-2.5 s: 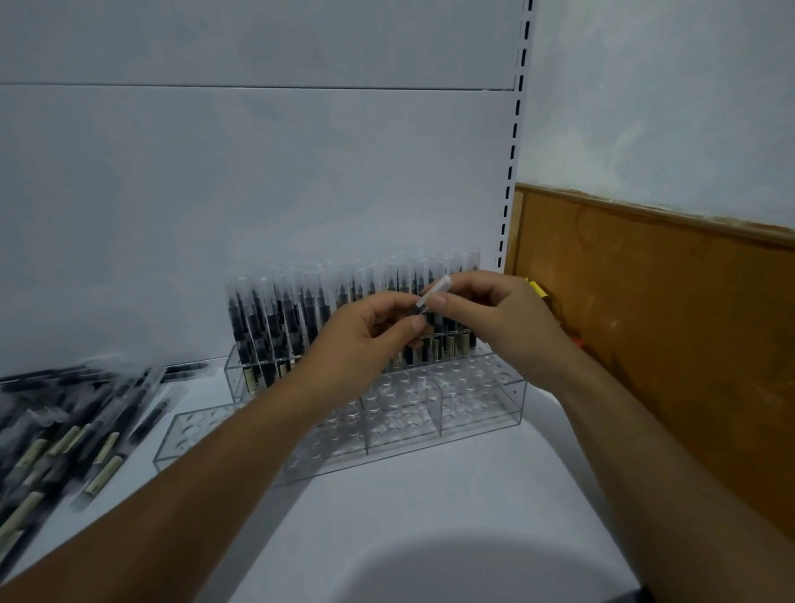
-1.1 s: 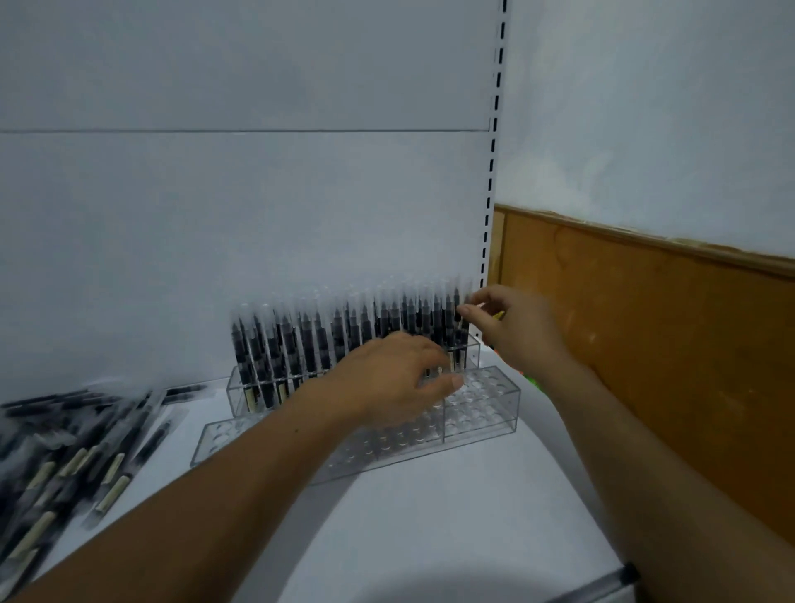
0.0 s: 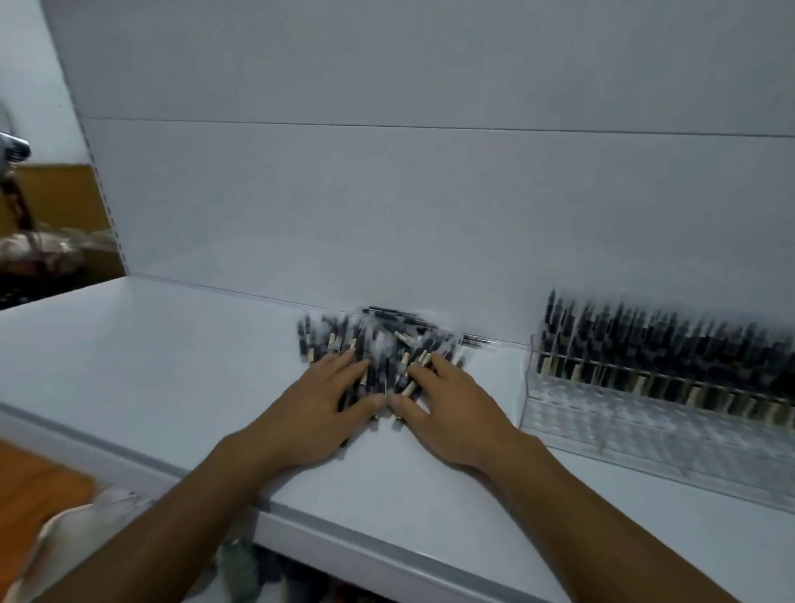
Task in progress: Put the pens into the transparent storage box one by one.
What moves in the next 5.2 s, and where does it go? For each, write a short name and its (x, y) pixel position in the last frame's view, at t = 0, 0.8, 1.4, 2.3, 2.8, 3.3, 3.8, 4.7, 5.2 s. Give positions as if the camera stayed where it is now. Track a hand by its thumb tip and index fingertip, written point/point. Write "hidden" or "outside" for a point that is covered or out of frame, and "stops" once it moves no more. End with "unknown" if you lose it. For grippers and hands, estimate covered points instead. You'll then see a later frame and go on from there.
black gel pen: hidden hidden hidden (432, 388) (432, 395) (434, 419) (448, 378) (591, 332) (571, 348)
black gel pen: hidden hidden hidden hidden (301, 378) (324, 340) (365, 269) (531, 355) (525, 325)
black gel pen: hidden hidden hidden hidden hidden (316, 368) (353, 318) (494, 387) (503, 348)
left hand: (379, 392)/(368, 352) (352, 356)/(343, 343) (343, 354)/(324, 365) (310, 355)/(282, 343) (310, 371)/(298, 371) (329, 346)/(340, 341) (365, 296)/(376, 276) (562, 399)/(541, 382) (570, 361)/(537, 328)
right hand: (390, 392)/(400, 369) (404, 391)/(411, 383) (390, 400)/(397, 399) (408, 389)/(426, 410) (413, 398)/(423, 403) (428, 400)/(433, 410) (441, 359)/(447, 340) (578, 328)/(597, 334) (559, 355)/(576, 355)

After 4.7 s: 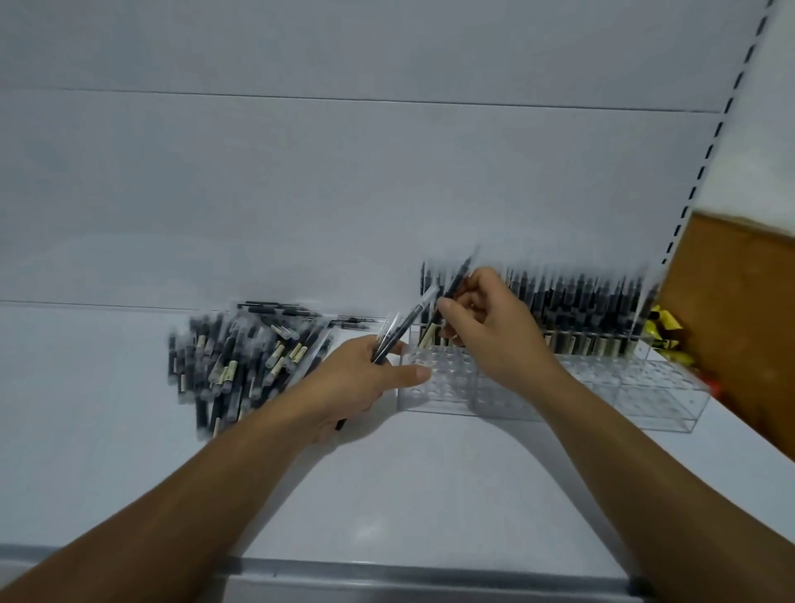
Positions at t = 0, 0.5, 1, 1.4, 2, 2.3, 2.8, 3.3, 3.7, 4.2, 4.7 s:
black gel pen: (448, 298) (438, 317) stops
black gel pen: (400, 329) (388, 300) (432, 305) (491, 283) (458, 324) (457, 317) (457, 322) stops
black gel pen: (370, 367) (372, 326) (405, 334) (396, 331) (398, 334) (402, 334) (406, 339) (411, 334) (495, 274) (476, 318) (467, 322)
left hand: (432, 367)/(415, 354) (431, 329)/(406, 302) (464, 357)/(442, 313) (452, 351)/(429, 305) (455, 356)/(432, 306) (458, 358)/(435, 305) (461, 361)/(438, 308) (460, 359)/(430, 296) (457, 350)/(412, 291) (457, 359)/(433, 332) (458, 359)/(427, 321)
right hand: (438, 297)/(454, 300) (429, 325)/(443, 323) (427, 310)/(430, 323) (493, 266)/(495, 274) (454, 305)/(465, 312) (453, 301)/(463, 312) (449, 304)/(462, 312) (425, 328)/(423, 325) (524, 243)/(521, 259) (469, 286)/(480, 292) (463, 305)/(474, 312)

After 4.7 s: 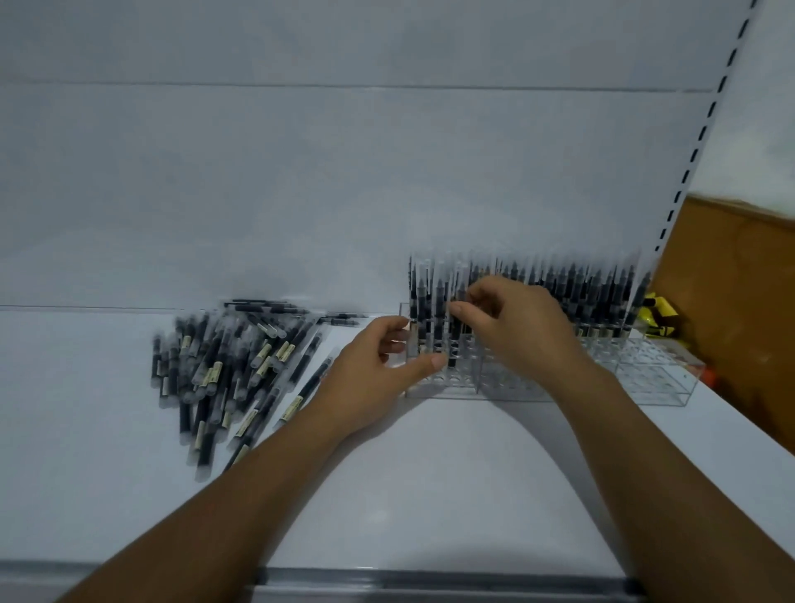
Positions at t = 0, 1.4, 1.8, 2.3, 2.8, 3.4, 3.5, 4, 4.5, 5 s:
black gel pen: hidden (315, 384) (330, 386) (347, 343) (515, 275) (479, 332) (479, 332) hidden hidden hidden
black gel pen: hidden hidden (288, 383) (301, 349) (435, 280) (447, 318) (447, 321) (459, 328) (506, 274) (488, 326)
black gel pen: hidden hidden hidden (272, 345) (410, 300) (417, 327) (417, 328) (428, 336) (429, 330) (432, 332)
left hand: (446, 356)/(415, 317) (212, 377)/(207, 386) (304, 398)/(275, 381) (300, 353)/(297, 351) (433, 303)/(440, 295) (444, 334)/(449, 320) (446, 335)/(449, 321) (458, 339)/(464, 325) (428, 316)/(462, 327) (429, 319)/(463, 328)
right hand: (451, 300)/(463, 307) (317, 398)/(313, 388) (326, 393)/(326, 384) (345, 360)/(346, 348) (504, 280)/(507, 288) (463, 322)/(481, 328) (462, 327)/(479, 337) (457, 311)/(456, 318) (503, 266)/(504, 273) (481, 309)/(493, 317)

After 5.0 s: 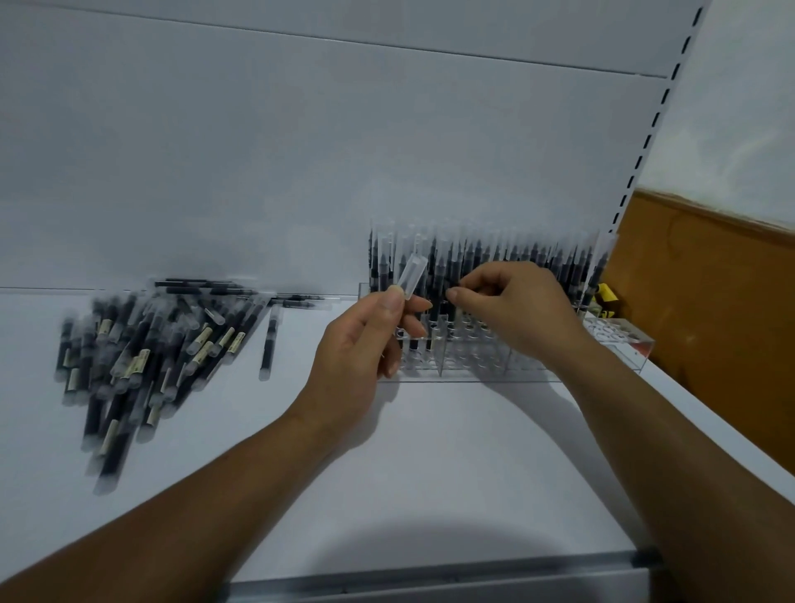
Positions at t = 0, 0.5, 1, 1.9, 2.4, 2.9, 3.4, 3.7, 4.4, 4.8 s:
black gel pen: (395, 308) (398, 309) (475, 258) (471, 295) hidden hidden hidden hidden hidden hidden
black gel pen: (268, 342) (268, 342) (268, 342) (268, 342) (270, 345) (271, 347) (280, 401) (274, 408) (280, 398) (356, 433)
black gel pen: hidden hidden hidden hidden hidden (285, 302) (296, 304) (297, 304) (266, 245) (270, 297)
black gel pen: hidden hidden hidden hidden hidden (278, 297) (290, 298) (291, 298) (254, 250) (259, 308)
left hand: (392, 294)/(429, 305) (388, 290)/(431, 308) (415, 309)/(400, 279) (413, 327)/(378, 298) (292, 243)/(296, 249) (267, 292)/(269, 274) (290, 300)/(306, 296) (295, 299)/(296, 298) (265, 236)/(270, 223) (265, 291)/(273, 271)
right hand: (446, 286)/(457, 295) (443, 285)/(440, 288) (520, 209)/(514, 224) (463, 270)/(480, 275) (299, 339)/(299, 347) (244, 383)/(269, 386) (242, 395)/(248, 397) (241, 410)/(238, 411) (270, 411)/(264, 406) (351, 421)/(335, 406)

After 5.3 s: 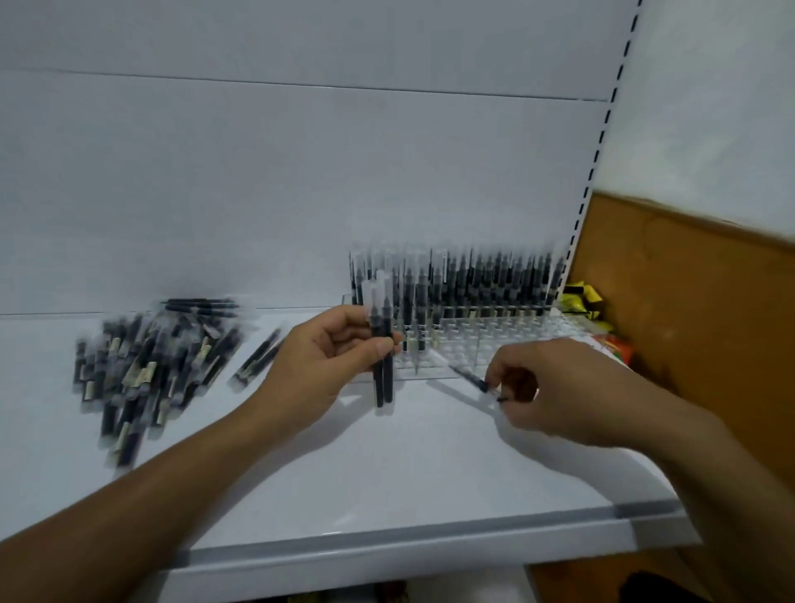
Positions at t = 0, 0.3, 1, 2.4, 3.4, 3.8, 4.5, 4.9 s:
black gel pen: (482, 385) (509, 286) (468, 266) hidden hidden hidden hidden hidden
black gel pen: (388, 339) (439, 327) (433, 338) (495, 264) hidden hidden hidden hidden
black gel pen: (376, 346) (430, 327) (422, 332) (424, 329) (434, 331) (523, 261) (464, 302) hidden
left hand: (385, 345)/(384, 326) (438, 328)/(437, 309) (430, 343)/(435, 322) (432, 339)/(437, 321) (446, 342)/(448, 319) (451, 372)/(454, 323) (439, 371)/(440, 316) (418, 348)/(423, 303)
right hand: (498, 397)/(485, 390) (499, 294)/(506, 286) (457, 269)/(463, 260) (513, 238)/(509, 238) (438, 307)/(439, 311) (545, 227)/(538, 235) (458, 281)/(466, 286) (465, 276)/(472, 283)

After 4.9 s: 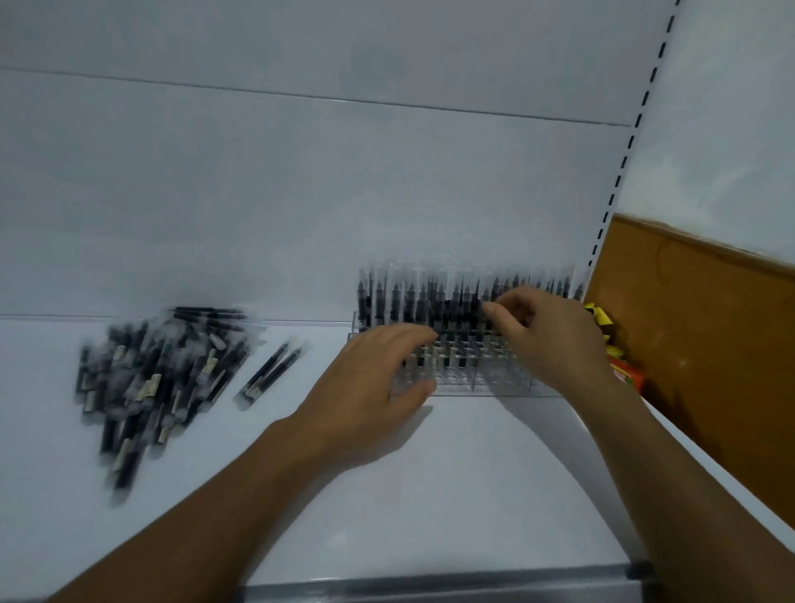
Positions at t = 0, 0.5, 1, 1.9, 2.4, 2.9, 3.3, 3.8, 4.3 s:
black gel pen: (275, 374) (270, 373) (287, 404) (284, 400) (273, 381) (428, 300) (560, 275) (515, 294) (500, 331)
black gel pen: (265, 370) (265, 370) (265, 372) (178, 343) (110, 321) (293, 345) (419, 351) (425, 367) (426, 369)
black gel pen: hidden hidden hidden (220, 323) (167, 305) (356, 267) (466, 274) (484, 298) (482, 303)
left hand: (434, 376)/(440, 328) (238, 344)/(241, 334) (274, 357)/(271, 348) (237, 336)/(219, 331) (158, 300)/(170, 292) (328, 307)/(342, 297) (449, 315)/(456, 305) (457, 339)/(471, 326) (458, 339)/(472, 325)
right hand: (484, 301)/(491, 308) (242, 386)/(259, 380) (266, 412)/(277, 417) (273, 405)/(273, 400) (264, 384)/(268, 362) (425, 321)/(430, 301) (547, 282)/(552, 287) (507, 296)/(513, 294) (492, 326)/(510, 339)

